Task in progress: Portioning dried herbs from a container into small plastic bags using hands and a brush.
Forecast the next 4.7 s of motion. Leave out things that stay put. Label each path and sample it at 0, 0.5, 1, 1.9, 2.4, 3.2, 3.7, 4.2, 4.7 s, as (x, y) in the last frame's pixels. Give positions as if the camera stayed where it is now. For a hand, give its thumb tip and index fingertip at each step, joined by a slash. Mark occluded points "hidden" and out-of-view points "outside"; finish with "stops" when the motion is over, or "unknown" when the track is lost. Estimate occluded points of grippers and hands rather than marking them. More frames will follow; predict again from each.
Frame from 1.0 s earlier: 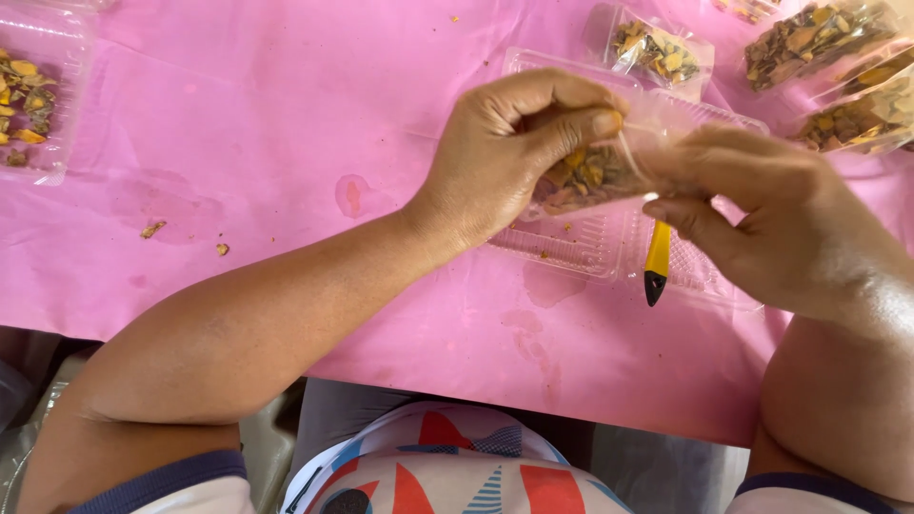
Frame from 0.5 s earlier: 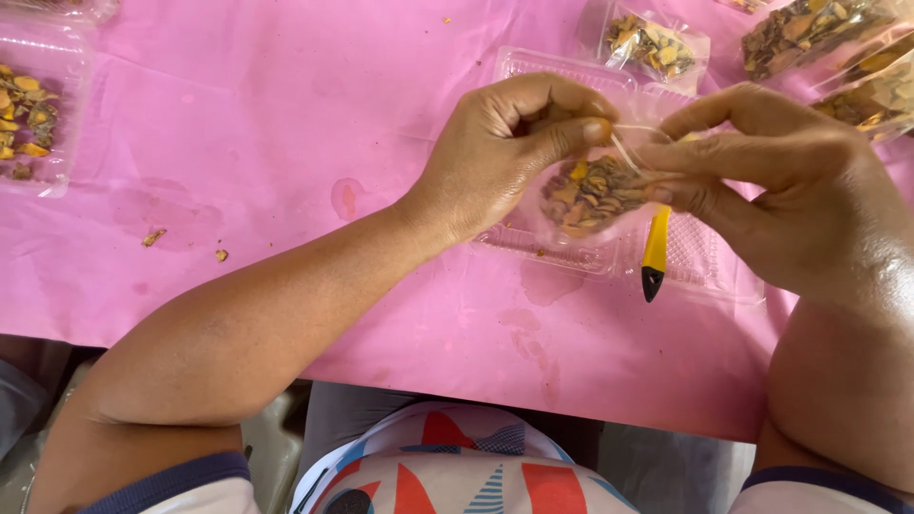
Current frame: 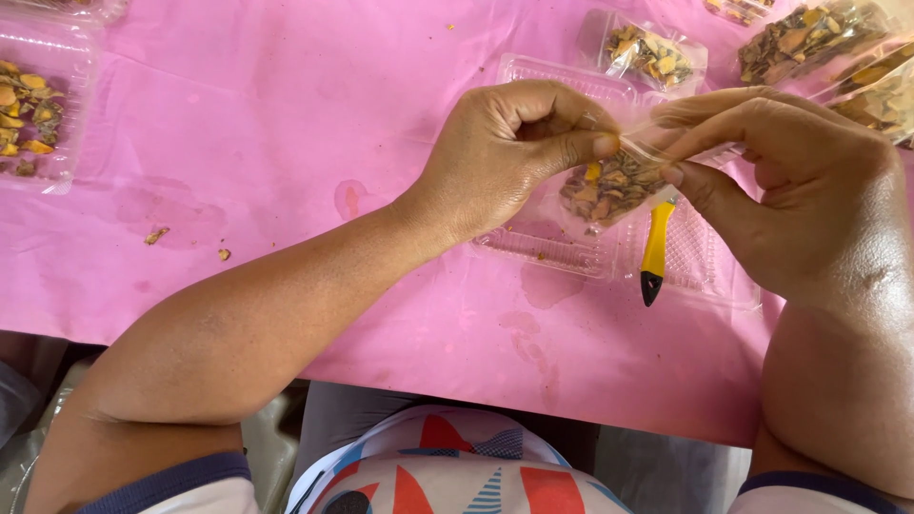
small zip bag of dried herbs: (620, 176) (616, 187) (614, 196) (626, 190) (627, 170) (623, 159) (628, 159) (608, 195) (662, 152)
left hand: (614, 149)/(613, 137) (619, 157)/(616, 150) (624, 168)/(629, 160) (624, 167)/(623, 158) (616, 142)/(613, 135) (609, 127)/(596, 126) (601, 119)/(609, 114) (627, 158)/(618, 159) (622, 141)/(636, 116)
right hand: (660, 161)/(668, 154) (641, 160)/(682, 155) (634, 169)/(650, 153) (659, 145)/(679, 166) (686, 123)/(709, 140) (672, 124)/(709, 107) (691, 111)/(717, 115) (631, 162)/(649, 160) (727, 126)/(755, 117)

